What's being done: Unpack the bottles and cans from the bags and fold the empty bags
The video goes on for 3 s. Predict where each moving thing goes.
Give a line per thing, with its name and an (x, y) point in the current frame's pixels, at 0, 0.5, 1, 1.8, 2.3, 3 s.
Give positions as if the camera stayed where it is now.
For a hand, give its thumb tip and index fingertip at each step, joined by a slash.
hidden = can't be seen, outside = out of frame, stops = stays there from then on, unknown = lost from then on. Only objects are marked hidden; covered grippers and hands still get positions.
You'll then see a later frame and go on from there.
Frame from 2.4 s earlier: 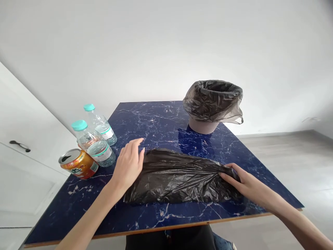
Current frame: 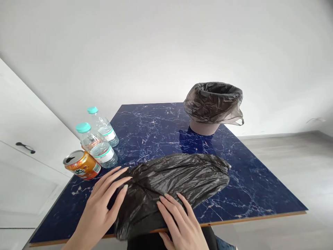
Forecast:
empty black plastic bag: (169, 185) (187, 185) (205, 185) (203, 172) (217, 171) (249, 161)
left hand: (124, 190)/(131, 178) (133, 189)/(142, 176) (179, 168)/(180, 175) (174, 147)/(175, 144) (171, 150)/(172, 147) (171, 157)/(174, 152)

